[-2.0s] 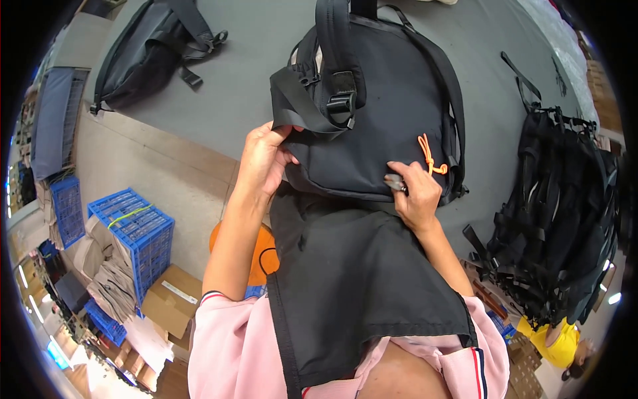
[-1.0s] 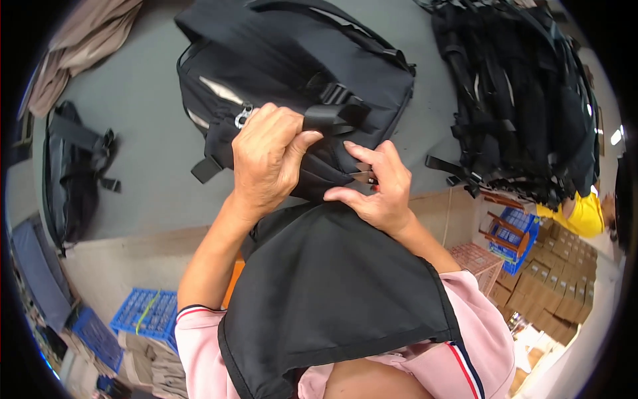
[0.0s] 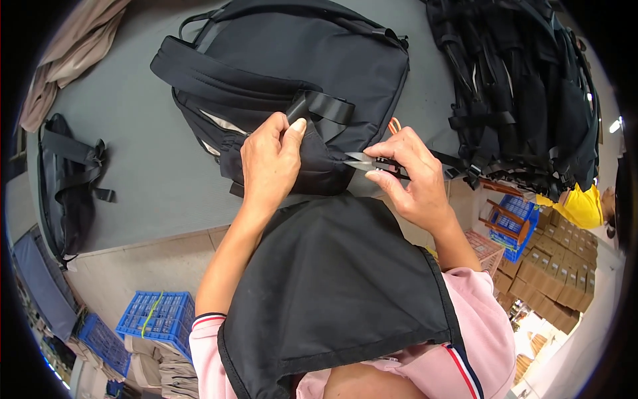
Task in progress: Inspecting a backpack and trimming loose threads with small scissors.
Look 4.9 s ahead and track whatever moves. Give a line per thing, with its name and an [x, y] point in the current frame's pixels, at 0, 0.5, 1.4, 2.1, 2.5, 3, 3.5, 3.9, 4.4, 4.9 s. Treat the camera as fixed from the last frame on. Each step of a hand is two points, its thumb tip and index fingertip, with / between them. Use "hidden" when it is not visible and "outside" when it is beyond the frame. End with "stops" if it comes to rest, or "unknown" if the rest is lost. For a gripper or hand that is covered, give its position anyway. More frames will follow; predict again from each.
small thread scissors with orange cord: [373, 165] [364, 165] [348, 162] [342, 164] [339, 164] [350, 142] [350, 166] [367, 163] [348, 186] [346, 191]
left hand: [300, 121]/[281, 145] [300, 124]/[281, 146] [302, 129]/[284, 149] [302, 130]/[285, 149] [300, 130]/[284, 151] [298, 131]/[282, 150] [299, 132]/[283, 152] [283, 181]/[281, 171] [302, 188]/[301, 183] [298, 191]/[290, 177]
right hand: [374, 173]/[374, 151] [372, 174]/[372, 158] [365, 169]/[365, 157] [369, 169]/[359, 157] [359, 168]/[362, 164] [360, 154]/[350, 140] [359, 176]/[352, 158] [359, 175]/[356, 152] [354, 193]/[351, 174] [349, 199]/[342, 178]

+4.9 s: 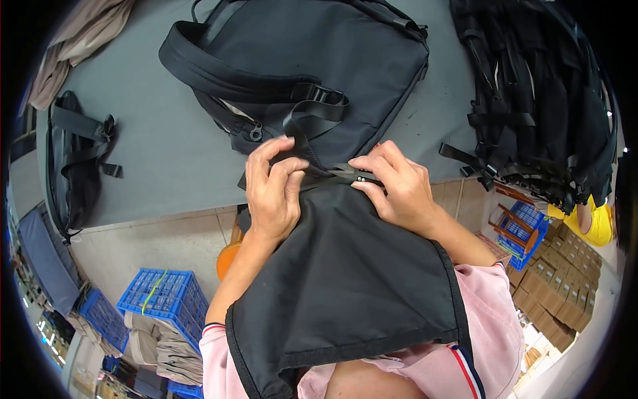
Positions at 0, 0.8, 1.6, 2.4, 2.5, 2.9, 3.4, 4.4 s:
black backpack: [307, 76] [313, 51] [311, 58] [311, 67] stops
small thread scissors with orange cord: [357, 177] [384, 149] [389, 145] [388, 130] [387, 130] [397, 118] [408, 135] [385, 141]
left hand: [307, 174]/[300, 158] [334, 133]/[329, 99] [343, 124]/[330, 116] [350, 144]/[345, 134] stops
right hand: [359, 185]/[354, 163] [366, 119]/[373, 112] [380, 140]/[373, 116] [397, 142]/[389, 114] [395, 143]/[387, 117] [400, 134]/[394, 114] [409, 146]/[407, 127] [397, 157]/[393, 132]

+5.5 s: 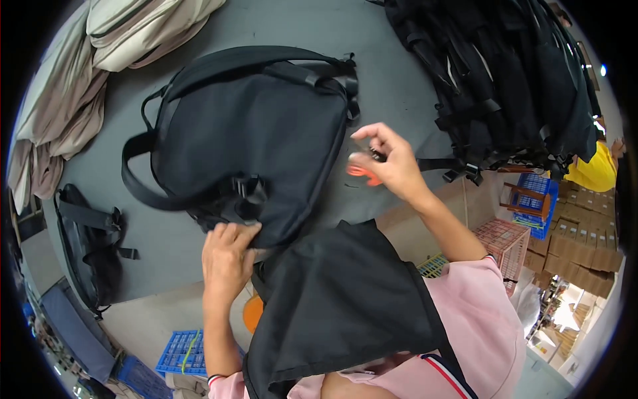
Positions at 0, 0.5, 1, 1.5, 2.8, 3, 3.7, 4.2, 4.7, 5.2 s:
black backpack: [251, 145] [249, 144] [253, 136] [253, 139] [255, 147] [255, 147] [219, 163] [207, 185] [209, 189] [208, 193]
small thread scissors with orange cord: [375, 154] [337, 116] [342, 108] [360, 119] [346, 127] [349, 135] [323, 172] [313, 212] [350, 163] [311, 149]
left hand: [253, 248]/[255, 228] [303, 95]/[301, 74] [319, 91]/[306, 87] [308, 93]/[299, 103] [305, 97]/[297, 106] [303, 98]/[294, 109] [215, 165]/[228, 163] [208, 192]/[220, 189] [228, 200]/[233, 196] [246, 198]/[247, 191]
right hand: [353, 160]/[354, 141] [322, 119]/[338, 106] [326, 117]/[329, 105] [344, 132]/[343, 105] [349, 134]/[337, 117] [349, 144]/[339, 125] [317, 182]/[307, 157] [297, 230]/[297, 219] [328, 163]/[320, 162] [300, 179]/[308, 169]

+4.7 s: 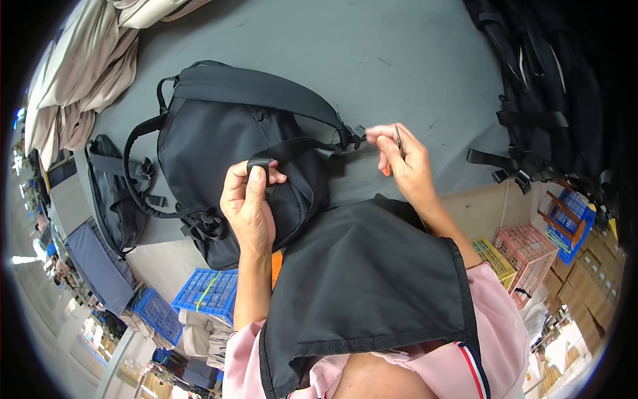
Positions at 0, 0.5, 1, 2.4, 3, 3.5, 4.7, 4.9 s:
black backpack: [237, 155] [237, 157] [228, 165] [239, 161] [233, 164] [221, 169] [223, 166] [226, 167]
small thread scissors with orange cord: [400, 143] [358, 121] [347, 127] [360, 156] [398, 112] [350, 123] [345, 153] [348, 152]
left hand: [258, 168]/[264, 164] [278, 166]/[280, 160] [333, 187]/[305, 183] [334, 167]/[316, 173] [319, 178]/[331, 170] [337, 181]/[363, 178] [333, 184]/[317, 156] [335, 183]/[319, 154]
right hand: [376, 138]/[366, 135] [341, 153]/[352, 142] [325, 140]/[336, 152] [362, 167]/[369, 148] [366, 118]/[354, 113] [326, 153]/[315, 114] [350, 159]/[345, 140] [351, 160]/[349, 141]

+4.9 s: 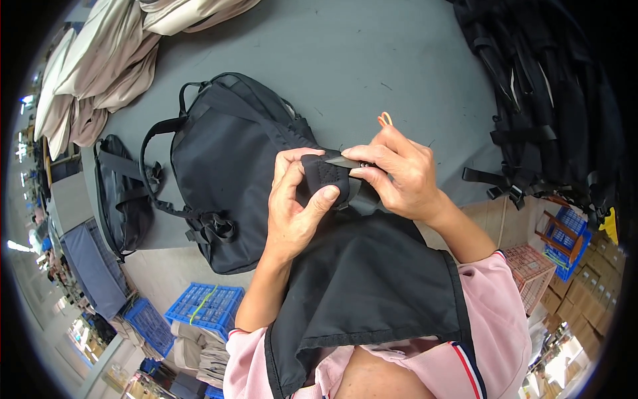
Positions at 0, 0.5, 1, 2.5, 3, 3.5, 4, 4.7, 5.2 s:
black backpack: [242, 170] [245, 165] [261, 161] [261, 162] [262, 163] [256, 164] stops
small thread scissors with orange cord: [353, 163] [412, 152] [389, 92] [402, 152] [401, 140] [408, 157] [402, 162] [406, 162] [400, 170]
left hand: [341, 189]/[327, 165] [347, 90]/[325, 68] [339, 62]/[334, 60] [369, 161]/[369, 146] [371, 158]/[366, 136] [365, 150]/[368, 146] [365, 154]/[373, 158] [372, 156]/[375, 154] [371, 160]/[374, 159]
right hand: [355, 170]/[354, 153] [383, 151]/[392, 136] [363, 97]/[365, 82] [398, 158]/[404, 141] [382, 146]/[383, 152] [398, 160]/[407, 143] [395, 164]/[401, 150] [402, 168]/[406, 156] [402, 175]/[403, 161]

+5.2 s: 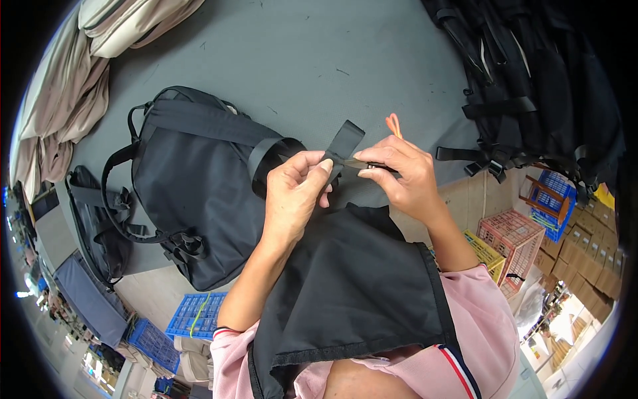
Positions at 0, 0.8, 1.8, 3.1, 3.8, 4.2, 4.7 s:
black backpack: [207, 184] [207, 183] [207, 183] [204, 183] [205, 185] [185, 203] [220, 186]
small thread scissors with orange cord: [363, 165] [374, 161] [373, 162] [378, 162] [291, 96] [223, 112] [274, 140]
left hand: [329, 158]/[334, 156] [328, 160]/[333, 157] [327, 163]/[332, 157] [323, 156]/[325, 149] [133, 219]/[124, 224] [171, 253]/[163, 233] [182, 212]/[169, 202]
right hand: [366, 169]/[365, 154] [364, 169]/[367, 154] [362, 169]/[368, 155] [361, 159]/[366, 151] [276, 93]/[273, 87] [208, 149]/[208, 115] [269, 171]/[273, 132]

